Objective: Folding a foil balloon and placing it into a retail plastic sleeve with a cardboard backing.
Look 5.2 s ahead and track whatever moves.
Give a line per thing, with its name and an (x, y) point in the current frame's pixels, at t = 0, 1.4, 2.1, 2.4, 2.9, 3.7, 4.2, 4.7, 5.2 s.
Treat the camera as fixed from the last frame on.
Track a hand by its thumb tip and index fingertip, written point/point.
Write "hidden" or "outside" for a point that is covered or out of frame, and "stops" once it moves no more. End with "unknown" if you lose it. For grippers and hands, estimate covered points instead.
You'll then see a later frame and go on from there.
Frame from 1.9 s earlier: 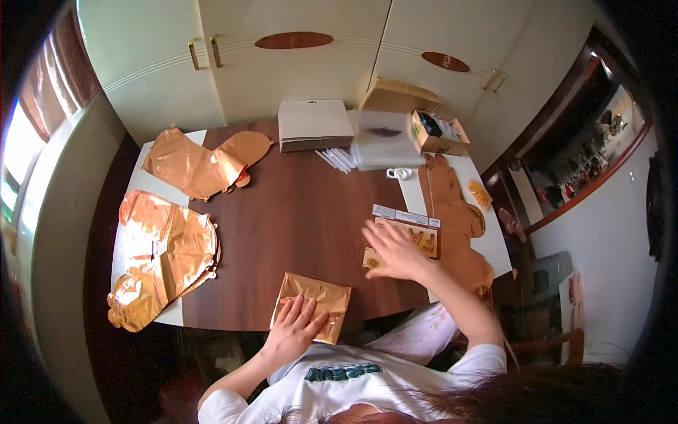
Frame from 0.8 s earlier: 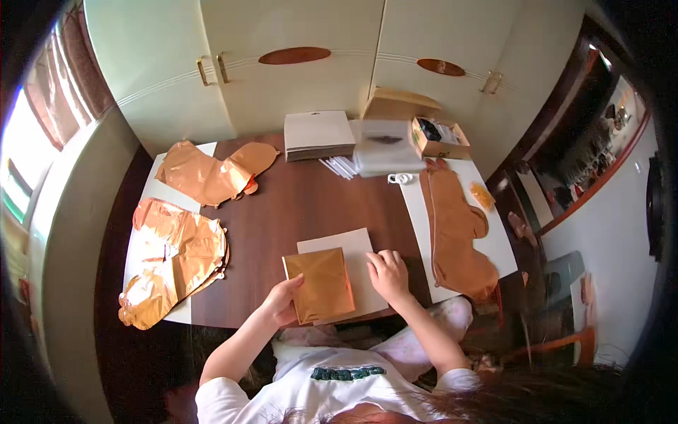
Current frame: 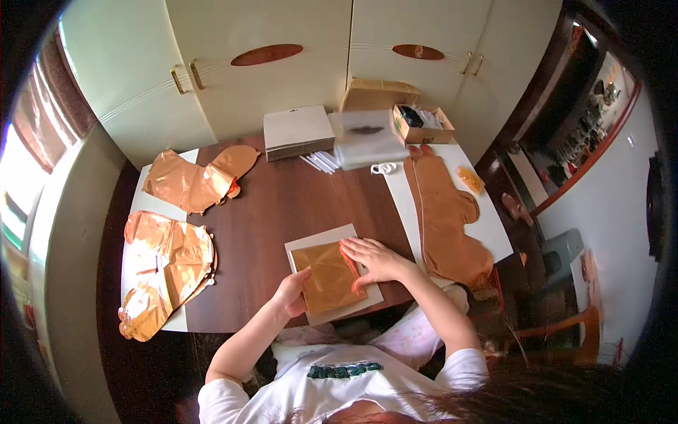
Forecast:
folded gold foil balloon: (328, 278) (331, 279) (328, 280) (309, 307) (304, 315) (299, 313) (294, 312) (276, 289) (279, 296)
cardboard backing card: (333, 273) (334, 276) (332, 277) (314, 300) (307, 308) (302, 305) (297, 304) (277, 284) (279, 290)
clear plastic sleeve: hidden hidden hidden hidden hidden (366, 136) (363, 139) (347, 228) (336, 233)
left hand: (309, 266)/(327, 269) (330, 312)/(321, 262) (312, 318)/(300, 281) (301, 346)/(294, 343) (291, 333)/(299, 334) (291, 331)/(297, 330) (286, 331)/(294, 328) (277, 313)/(286, 313) (280, 316)/(289, 315)
right hand: (354, 289)/(342, 243) (365, 302)/(345, 247) (365, 304)/(342, 248) (353, 321)/(317, 271) (338, 283)/(315, 249) (368, 147)/(369, 145) (363, 134)/(366, 132) (327, 236)/(327, 229) (314, 256)/(314, 241)

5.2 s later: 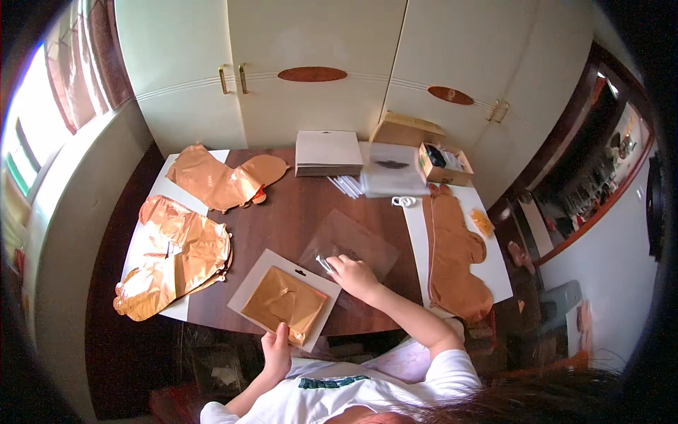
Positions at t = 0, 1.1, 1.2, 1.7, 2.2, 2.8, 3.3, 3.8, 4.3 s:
folded gold foil balloon: (285, 304) (305, 315) (305, 315) (304, 309) (309, 313) (312, 313) (317, 303) (318, 303) (312, 311)
cardboard backing card: (286, 299) (306, 310) (307, 310) (307, 305) (310, 307) (313, 308) (316, 298) (317, 298) (313, 306)
clear plastic sleeve: (350, 254) (344, 260) (342, 261) (336, 269) (323, 287) (323, 291) (318, 297) (317, 299) (312, 306)
left hand: (283, 324)/(291, 325) (300, 333)/(308, 333) (301, 333)/(309, 332) (303, 328)/(311, 326) (306, 332)/(313, 331) (295, 340)/(301, 343) (305, 335)/(310, 334) (306, 341)/(313, 340) (302, 342)/(309, 340)
right hand: (326, 273)/(328, 258) (315, 272)/(318, 272) (315, 274)/(317, 275) (312, 287)/(314, 286) (304, 307)/(306, 306) (304, 319)/(305, 316) (300, 330)/(301, 325) (306, 331)/(306, 322) (331, 297)/(332, 277)

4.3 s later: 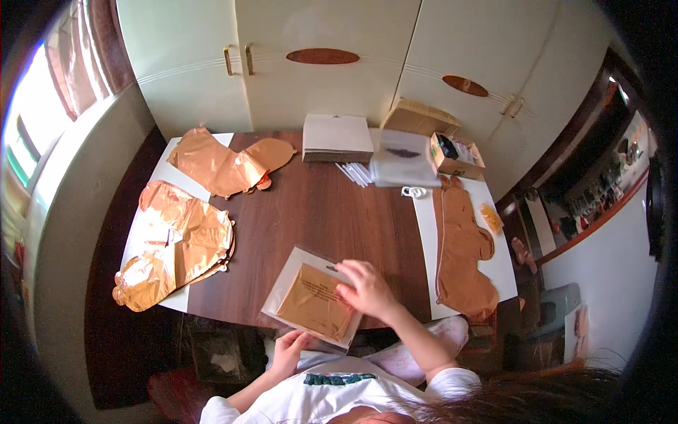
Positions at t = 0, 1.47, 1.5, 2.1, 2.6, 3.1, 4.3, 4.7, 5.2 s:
folded gold foil balloon: (317, 303) (320, 312) (320, 312) (323, 309) (325, 307) (329, 298) (332, 294) (332, 292) (341, 284)
cardboard backing card: (318, 298) (322, 304) (322, 304) (323, 302) (324, 300) (327, 294) (330, 290) (330, 288) (339, 278)
clear plastic sleeve: (317, 298) (321, 305) (321, 305) (322, 305) (323, 304) (326, 299) (329, 294) (329, 292) (338, 288)
left hand: (305, 335)/(312, 332) (302, 337)/(305, 336) (302, 337)/(305, 336) (307, 337)/(309, 336) (309, 336)/(311, 335) (315, 337)/(320, 330) (305, 336)/(309, 321) (309, 335)/(312, 318) (305, 307)/(310, 294)
right hand: (338, 290)/(339, 268) (346, 277)/(345, 280) (345, 277)/(344, 280) (346, 272)/(339, 274) (347, 273)/(342, 270) (342, 274)/(342, 262) (339, 330)/(333, 312) (337, 325)/(333, 309) (350, 309)/(346, 299)

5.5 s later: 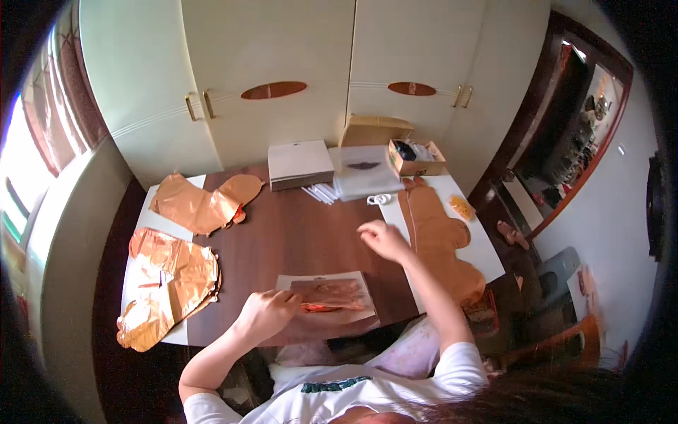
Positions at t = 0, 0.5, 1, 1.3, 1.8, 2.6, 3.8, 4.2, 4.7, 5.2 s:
small white ribbon coil: (386, 198) (388, 199) (325, 311) (319, 304) (323, 307) hidden hidden hidden hidden hidden
left hand: (292, 308)/(294, 301) (293, 300)/(293, 296) (296, 303)/(302, 293) (300, 302)/(303, 295) (300, 310)/(302, 299) (299, 326)/(302, 310) (285, 315)/(285, 298) (285, 318)/(285, 301) (332, 351)/(323, 323) (334, 354)/(325, 320)
right hand: (364, 238)/(360, 232) (389, 200)/(389, 200) (339, 309)/(340, 305) (339, 312)/(340, 308) (323, 355)/(327, 324) (343, 354)/(335, 333) (334, 322)/(334, 315) (334, 323)/(333, 315) (329, 328)/(326, 320) (333, 287)/(326, 270)

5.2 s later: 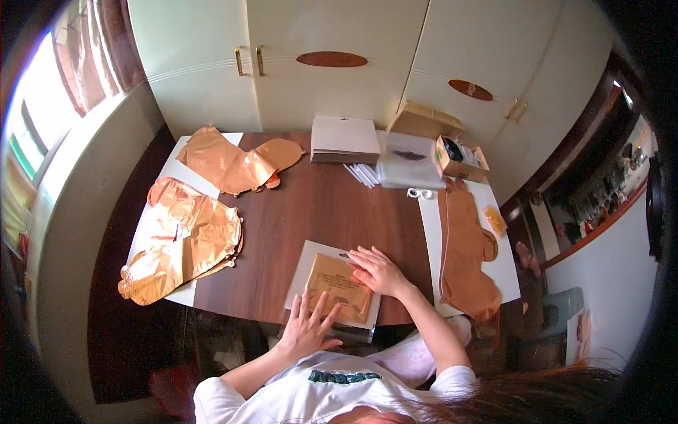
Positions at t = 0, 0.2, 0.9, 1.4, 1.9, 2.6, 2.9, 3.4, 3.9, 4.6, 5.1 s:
folded gold foil balloon: (339, 289) (336, 290) (332, 295) (331, 295) (333, 296) (327, 296) stops
left hand: (341, 342)/(340, 306) (340, 342)/(338, 306) (345, 349)/(334, 311) (343, 346)/(331, 305) (343, 335)/(323, 292) (310, 341)/(292, 310) (309, 340)/(295, 310) (305, 339)/(292, 311) (301, 344)/(293, 319) (315, 339)/(304, 315) (337, 326)/(324, 286)
right hand: (355, 274)/(351, 255) (354, 273)/(351, 254) (336, 274)/(332, 254) (319, 278)/(309, 259) (317, 285)/(308, 259) stops

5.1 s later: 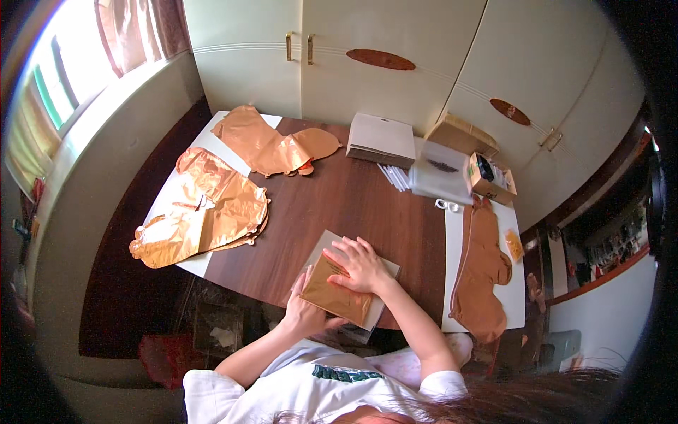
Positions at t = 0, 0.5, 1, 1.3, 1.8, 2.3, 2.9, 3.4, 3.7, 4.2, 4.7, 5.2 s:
folded gold foil balloon: (338, 290) (338, 291) (338, 290) (337, 292) (345, 292) (346, 280) (348, 284) (348, 283) (350, 279) stops
cardboard backing card: (342, 282) (343, 282) (343, 282) (343, 282) (348, 283) (351, 275) (351, 277) (352, 277) (354, 274) stops
clear plastic sleeve: (340, 288) (341, 289) (340, 288) (340, 290) (346, 289) (350, 282) (350, 283) (351, 283) (353, 280) stops
white plastic straw: hidden hidden hidden hidden hidden hidden hidden hidden hidden hidden (383, 178) (388, 294)
left hand: (343, 322)/(339, 280) (344, 321)/(339, 280) (324, 330)/(319, 295) (307, 304)/(301, 296) (322, 298)/(326, 274) (321, 299)/(331, 258) (318, 275)/(323, 247) (322, 293)/(327, 253) unknown
right hand: (329, 280)/(325, 250) (329, 279)/(326, 250) (328, 280)/(325, 249) (328, 282)/(325, 249) (331, 286)/(325, 245) (337, 296)/(337, 279) (332, 311)/(331, 303) (334, 310)/(332, 303) (338, 308)/(334, 300) (392, 206)/(393, 203) (388, 184)/(391, 182) (402, 299)/(406, 295)

